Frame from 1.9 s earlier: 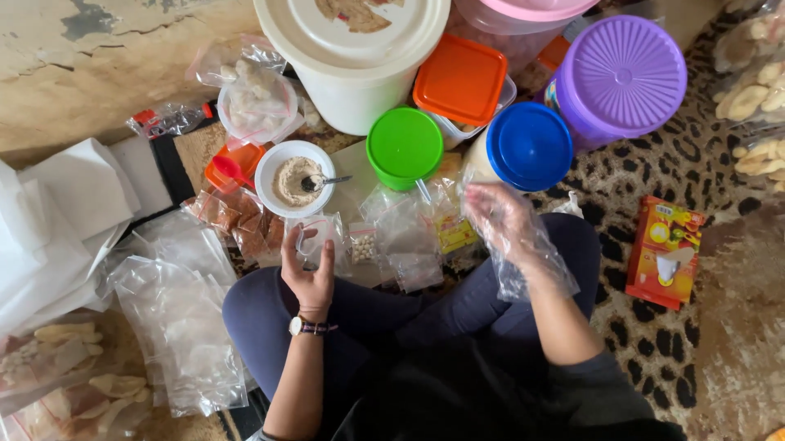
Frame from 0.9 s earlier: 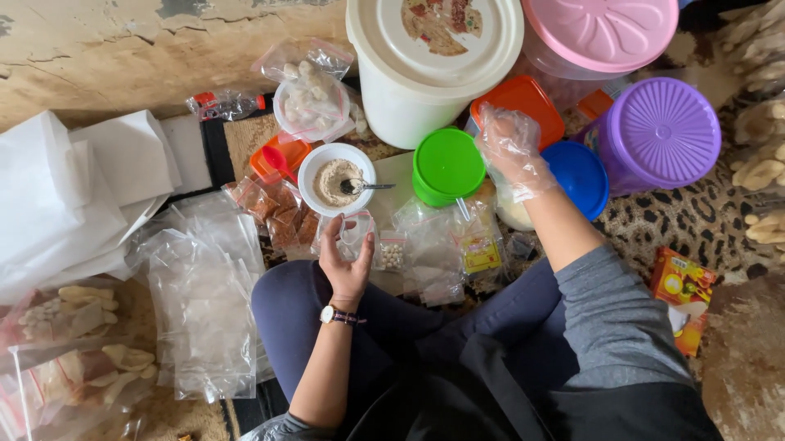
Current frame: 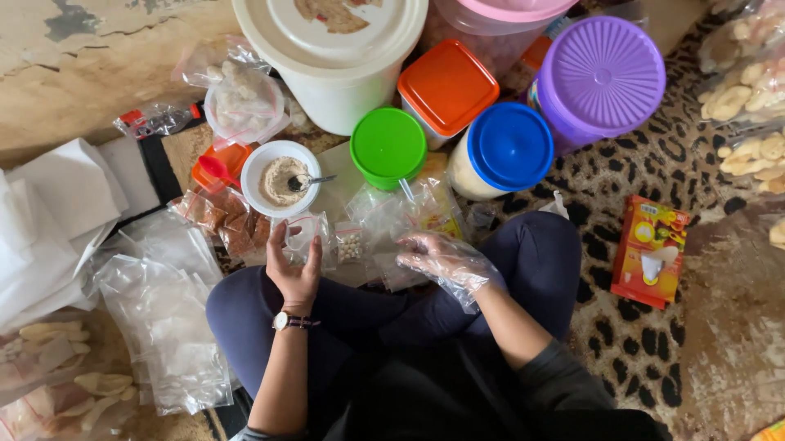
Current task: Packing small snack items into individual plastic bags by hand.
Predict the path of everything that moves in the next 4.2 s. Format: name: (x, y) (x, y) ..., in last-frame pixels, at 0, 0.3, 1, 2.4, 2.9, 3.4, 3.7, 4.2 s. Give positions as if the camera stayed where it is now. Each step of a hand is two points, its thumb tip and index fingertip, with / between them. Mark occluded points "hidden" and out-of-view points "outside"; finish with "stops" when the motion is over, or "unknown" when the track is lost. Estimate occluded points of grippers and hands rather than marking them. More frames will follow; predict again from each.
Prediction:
round pink lid: (515, 6) (515, 6) (515, 6) (515, 6) (515, 6) (515, 6) outside outside
right hand: (389, 255)/(397, 242) (396, 257)/(401, 238) (416, 229)/(413, 220) (364, 114)/(348, 78) (362, 85)/(355, 67) (414, 42)/(419, 20) (512, 39)/(510, 3) outside

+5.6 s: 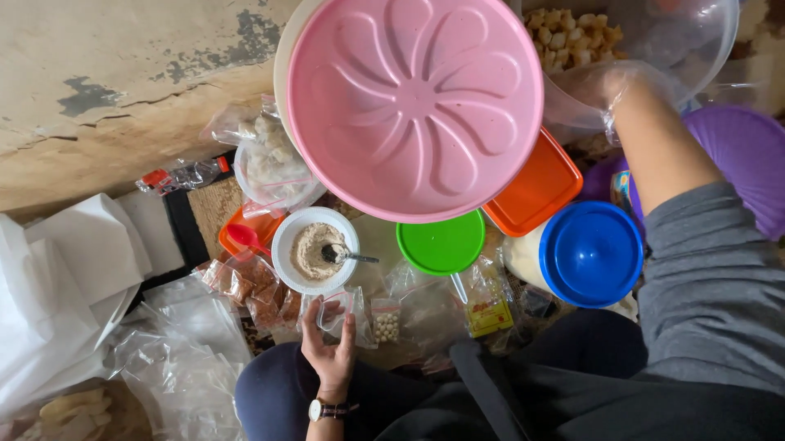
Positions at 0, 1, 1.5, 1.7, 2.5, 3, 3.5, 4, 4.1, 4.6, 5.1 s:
small clear zip bag: (334, 315) (332, 314) (334, 316) (334, 316) (333, 314) (341, 335) (399, 368) (241, 412) outside (299, 381) (382, 364)
handful of yellow snack pieces: hidden hidden (586, 88) (587, 85) (661, 51) (517, 384) (481, 365) (472, 369) (470, 367) (473, 353) (465, 341)
left hand: (346, 318)/(318, 300) (344, 316)/(317, 299) (346, 315)/(320, 300) (345, 315)/(320, 300) (345, 312)/(320, 298) (358, 330)/(325, 317) (420, 377)/(390, 352) (253, 395)/(198, 405) outside (314, 378)/(262, 375) (397, 373)/(364, 350)
right hand: (532, 87)/(547, 81) (557, 94)/(540, 99) (573, 74)/(567, 83) (579, 88)/(558, 81) (659, 26)/(660, 27) (517, 363)/(502, 364) (485, 345)/(470, 351) (471, 338)/(457, 345) (467, 339)/(456, 344) (476, 330)/(465, 331) (474, 326)/(457, 328)

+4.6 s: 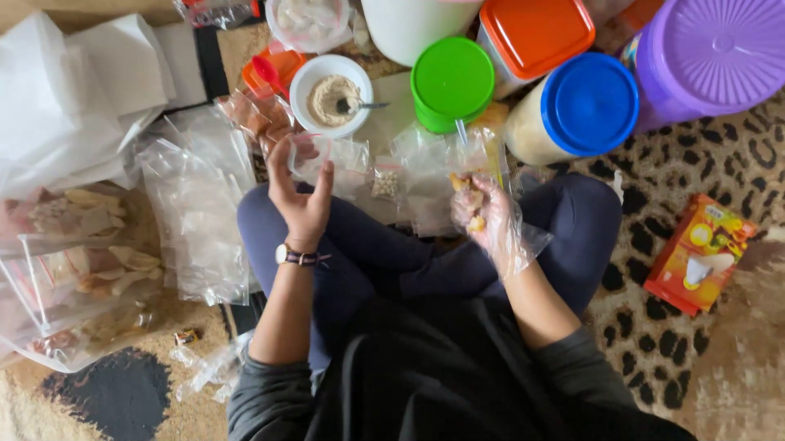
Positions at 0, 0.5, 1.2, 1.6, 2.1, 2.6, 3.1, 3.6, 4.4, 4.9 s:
small clear zip bag: (312, 158) (385, 184) (405, 204) (404, 200) (400, 201) (402, 201) (379, 180) (340, 174) (391, 188) (391, 196)
handful of yellow snack pieces: (469, 200) (463, 189) (432, 205) (429, 180) (417, 191) (412, 195) (381, 191) (342, 184) (389, 192) (394, 190)
left hand: (324, 161)/(280, 140) (397, 197)/(370, 165) (420, 218)/(404, 183) (417, 214)/(401, 179) (415, 214)/(401, 175) (415, 215)/(401, 176) (391, 190)/(367, 160) (358, 175)/(323, 156) (402, 201)/(381, 165) (403, 206)/(390, 162)
right hand: (475, 178)/(464, 178) (474, 174)/(458, 176) (426, 182)/(423, 188) (419, 172)/(422, 164) (410, 192)/(412, 171) (422, 211)/(418, 182) (434, 205)/(435, 192) (404, 224)/(410, 215) (404, 201)/(409, 186) (423, 202)/(418, 199)

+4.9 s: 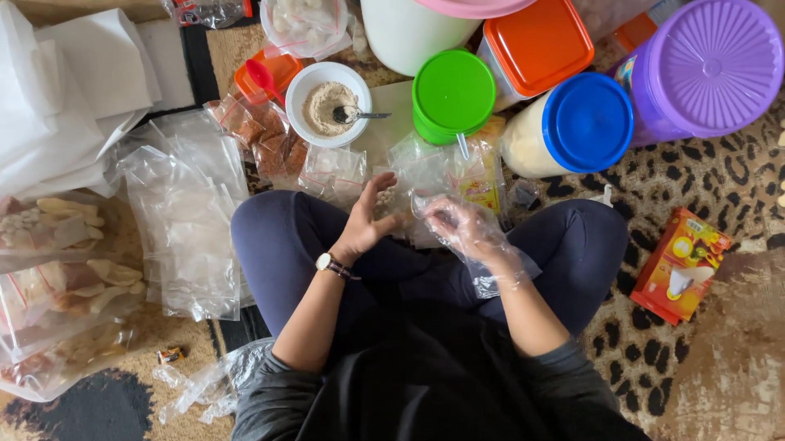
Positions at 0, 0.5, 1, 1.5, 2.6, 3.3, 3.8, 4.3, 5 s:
small clear zip bag: (395, 208) (410, 198) (412, 203) (407, 206) (430, 200) (425, 203) (422, 211) stops
handful of yellow snack pieces: (399, 203) (405, 202) (408, 203) (402, 209) (423, 207) (418, 211) (420, 218) stops
left hand: (407, 219)/(393, 174) (410, 220)/(408, 202) (409, 213)/(411, 202) (412, 223)/(404, 210) (428, 215)/(423, 193) (421, 212)/(419, 206) (414, 199)/(420, 203) (405, 194)/(412, 194) (404, 194)/(413, 194)
right hand: (431, 217)/(427, 214) (435, 222)/(445, 216) (433, 222)/(442, 216) (431, 219)/(429, 214) (421, 218)/(432, 189) (429, 218)/(439, 202) (435, 201)/(438, 195) stops

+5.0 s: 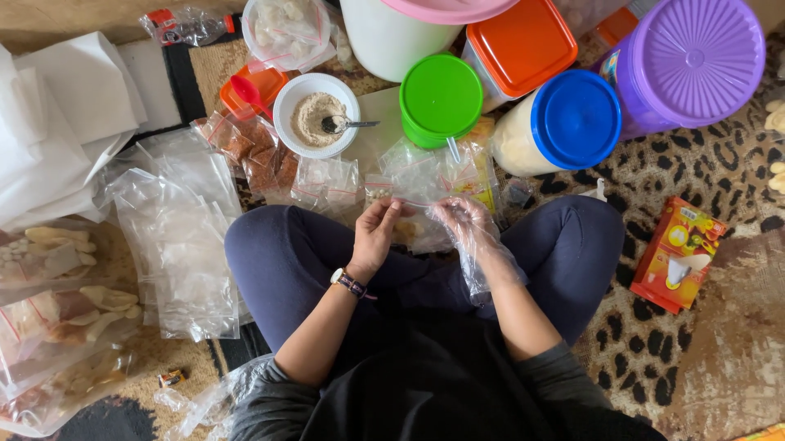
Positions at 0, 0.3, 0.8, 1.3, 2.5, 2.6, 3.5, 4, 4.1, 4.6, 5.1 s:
left hand: (397, 203)/(407, 202) (394, 202)/(402, 200) (392, 201)/(396, 200) (392, 204)/(395, 204) (396, 219)/(396, 216) (396, 220)/(396, 217) (406, 222)/(403, 219) (405, 223)/(403, 221) (409, 225)/(407, 223) stops
right hand: (430, 211)/(434, 206) (426, 214)/(431, 208) (431, 210)/(436, 205) (424, 219)/(430, 212) (426, 218)/(428, 213) (426, 218)/(428, 213) (422, 222)/(422, 214) (415, 225)/(418, 216) (415, 226)/(418, 219) (415, 229)/(415, 221) (425, 225)/(426, 219)

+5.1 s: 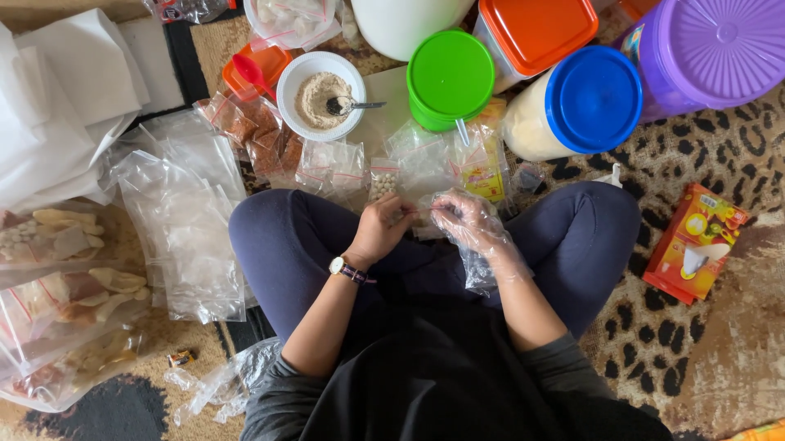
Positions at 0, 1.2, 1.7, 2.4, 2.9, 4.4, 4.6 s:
small clear zip bag: (422, 218) (405, 202) (411, 183) (414, 182) (412, 180) (414, 198) (418, 202)
handful of yellow snack pieces: hidden (408, 207) (411, 190) (415, 190) (411, 191) (419, 200) (421, 210)
left hand: (416, 215)/(412, 213) (384, 181)/(388, 183) (414, 200)/(405, 191) (423, 207)/(411, 190) (419, 211)/(409, 188) (419, 204)/(413, 197) (416, 197)/(412, 188)
right hand: (431, 211)/(433, 206) (408, 224)/(419, 215) (412, 207)/(420, 187) (413, 205)/(420, 184) (415, 200)/(426, 177) (424, 187)/(429, 175) (428, 185)/(432, 183)

